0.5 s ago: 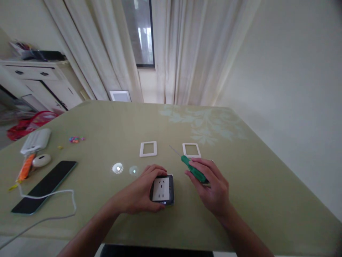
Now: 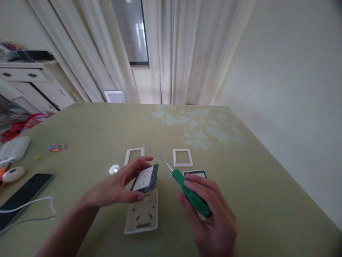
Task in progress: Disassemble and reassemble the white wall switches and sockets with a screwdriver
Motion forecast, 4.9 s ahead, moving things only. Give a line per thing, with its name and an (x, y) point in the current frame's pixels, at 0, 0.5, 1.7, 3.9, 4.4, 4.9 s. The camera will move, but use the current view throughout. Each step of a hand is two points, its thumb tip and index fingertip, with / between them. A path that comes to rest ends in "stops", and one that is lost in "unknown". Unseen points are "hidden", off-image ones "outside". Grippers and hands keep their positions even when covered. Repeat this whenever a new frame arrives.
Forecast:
green-handled screwdriver: (184, 186) hidden (163, 182) (159, 186) (182, 189) (146, 151)
white and dark gray socket module: (145, 179) (131, 155) (133, 156) (125, 156) (136, 166) (124, 149)
left hand: (141, 195)/(151, 161) (125, 150)/(141, 147) (129, 150)/(139, 142) (121, 150)/(125, 146) (140, 153)/(140, 156) unknown

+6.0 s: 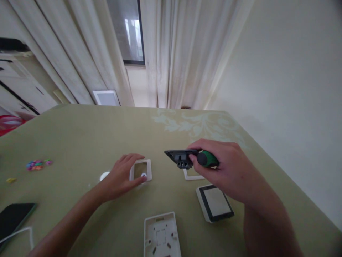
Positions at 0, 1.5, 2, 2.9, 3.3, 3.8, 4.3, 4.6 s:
green-handled screwdriver: (207, 159) (164, 203) (153, 191) (236, 190) (233, 215) (200, 208) (220, 164) (188, 171)
white and dark gray socket module: (182, 158) (127, 159) (124, 158) (123, 154) stops
white socket back box: (161, 236) (162, 243) (150, 209) (136, 187) (119, 178) stops
wall switch in white box: (215, 203) (215, 203) (215, 203) (213, 203) (211, 208) (181, 204) (164, 201) (164, 197)
white square cover frame: (141, 170) (147, 158) stops
thin white square cover frame: (193, 173) (193, 173) (193, 173) (193, 173) (191, 166) (173, 153) stops
white switch rocker: (221, 201) (221, 201) (221, 201) (220, 201) (218, 206) (186, 202) (168, 200) (168, 197)
white switch rocker: (212, 203) (212, 203) (212, 203) (210, 202) (209, 207) (177, 203) (159, 204) (159, 201)
left hand: (146, 175)/(144, 160) (129, 169)/(133, 149) (128, 166)/(133, 150) (144, 194)/(152, 171) (186, 185)/(192, 172) (168, 170)/(172, 159) (163, 216)/(173, 185) (160, 215)/(172, 183)
right hand: (190, 157)/(186, 157) (163, 212)/(166, 201) (156, 189)/(154, 188) (218, 190)/(219, 175) (214, 215)/(211, 186) (182, 218)/(183, 183) (233, 138)/(221, 166) (190, 150)/(188, 174)

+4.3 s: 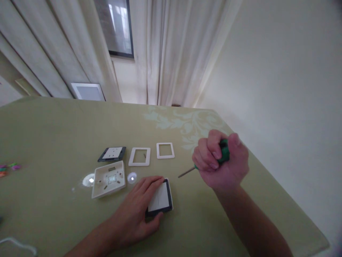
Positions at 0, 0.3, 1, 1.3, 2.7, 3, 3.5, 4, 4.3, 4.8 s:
green-handled screwdriver: (216, 157) (186, 165) (204, 228) (212, 220) (195, 206) (196, 202) (199, 209) (199, 206) (195, 198) (191, 201)
left hand: (158, 212)/(168, 181) (155, 212)/(166, 180) (164, 201)/(169, 183) (163, 200)/(170, 186) (165, 207)/(170, 187) stops
right hand: (229, 132)/(216, 159) (188, 145)/(185, 169) (231, 234)/(205, 239) outside/(209, 242) (200, 210)/(206, 209) (199, 208)/(207, 204) (204, 213)/(205, 206) (207, 210)/(210, 203) (198, 202)/(207, 197) (197, 204)/(205, 203)

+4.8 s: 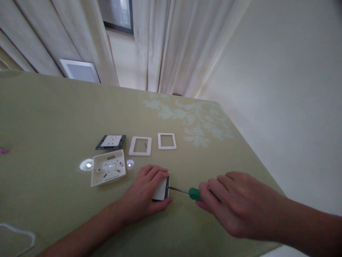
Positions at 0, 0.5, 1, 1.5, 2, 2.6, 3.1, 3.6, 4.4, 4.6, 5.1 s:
green-handled screwdriver: (195, 194) (200, 196) (201, 193) (205, 180) (206, 151) (202, 151) (196, 184) (185, 190) (188, 185) (190, 185) (193, 180)
white switch rocker: (163, 188) (163, 188) (168, 190) (179, 174) (188, 165) (180, 155) stops
left hand: (167, 196)/(171, 177) (166, 194)/(169, 176) (172, 200)/(172, 182) (164, 174)/(167, 173) (179, 167)/(182, 168) (170, 160)/(169, 164) (163, 195)/(167, 174) (163, 193)/(168, 175) (163, 194)/(168, 176) (163, 193)/(168, 176) (160, 190)/(163, 177)
right hand: (202, 197)/(210, 197) (203, 201)/(207, 195) (204, 199)/(205, 192) (206, 184)/(206, 182) (207, 154)/(199, 160) (204, 155)/(196, 161) (200, 188)/(195, 185) (188, 195)/(193, 191) (188, 191)/(189, 191) (190, 187)/(186, 186) (193, 182)/(190, 181)

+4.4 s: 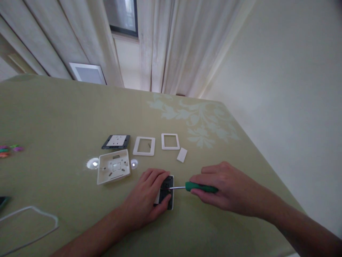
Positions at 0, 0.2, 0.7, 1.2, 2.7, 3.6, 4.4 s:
green-handled screwdriver: (191, 186) (194, 186) (196, 181) (203, 161) (199, 161) (187, 162) (189, 164)
wall switch in white box: (164, 192) (163, 192) (163, 191) (165, 197) (166, 205) (157, 193) (156, 192)
white switch rocker: (157, 197) (157, 196) (156, 192) (154, 190) (165, 158) stops
left hand: (166, 194)/(171, 176) (166, 194)/(171, 176) (164, 190)/(166, 178) (161, 187)/(163, 176) (170, 188)/(173, 173) (155, 203)/(160, 178) (155, 204)/(159, 177)
right hand: (192, 192)/(193, 192) (193, 188)/(189, 187) (196, 183)/(194, 183) (203, 163)/(198, 165) (203, 167)/(199, 155) (175, 164)/(177, 146) (175, 159)/(186, 153)

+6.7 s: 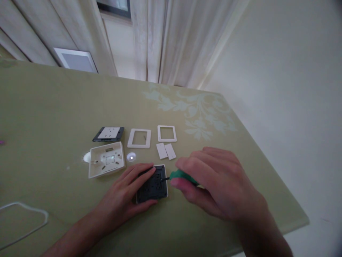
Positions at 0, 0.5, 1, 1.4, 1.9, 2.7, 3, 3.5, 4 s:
green-handled screwdriver: (181, 177) (182, 172) (176, 175) (172, 179) (177, 180) (172, 171) (171, 174) (198, 161) (170, 163)
wall switch in white box: (152, 184) (153, 184) (152, 184) (153, 185) (156, 191) (154, 194) (154, 194) (148, 186) (159, 189)
left hand: (152, 194)/(156, 170) (152, 195)/(156, 170) (152, 196)/(157, 170) (154, 190)/(161, 171) (166, 178)/(161, 177) (167, 178)/(161, 184) (165, 178)/(162, 179) (148, 199)/(159, 170) (153, 200)/(159, 172)
right hand: (174, 185)/(180, 179) (184, 172)/(174, 151) (169, 188)/(164, 164) (179, 181)/(154, 169) (169, 193)/(149, 169) (164, 184)/(154, 157) (162, 188)/(152, 157) (180, 176)/(180, 139) (155, 177)/(151, 144)

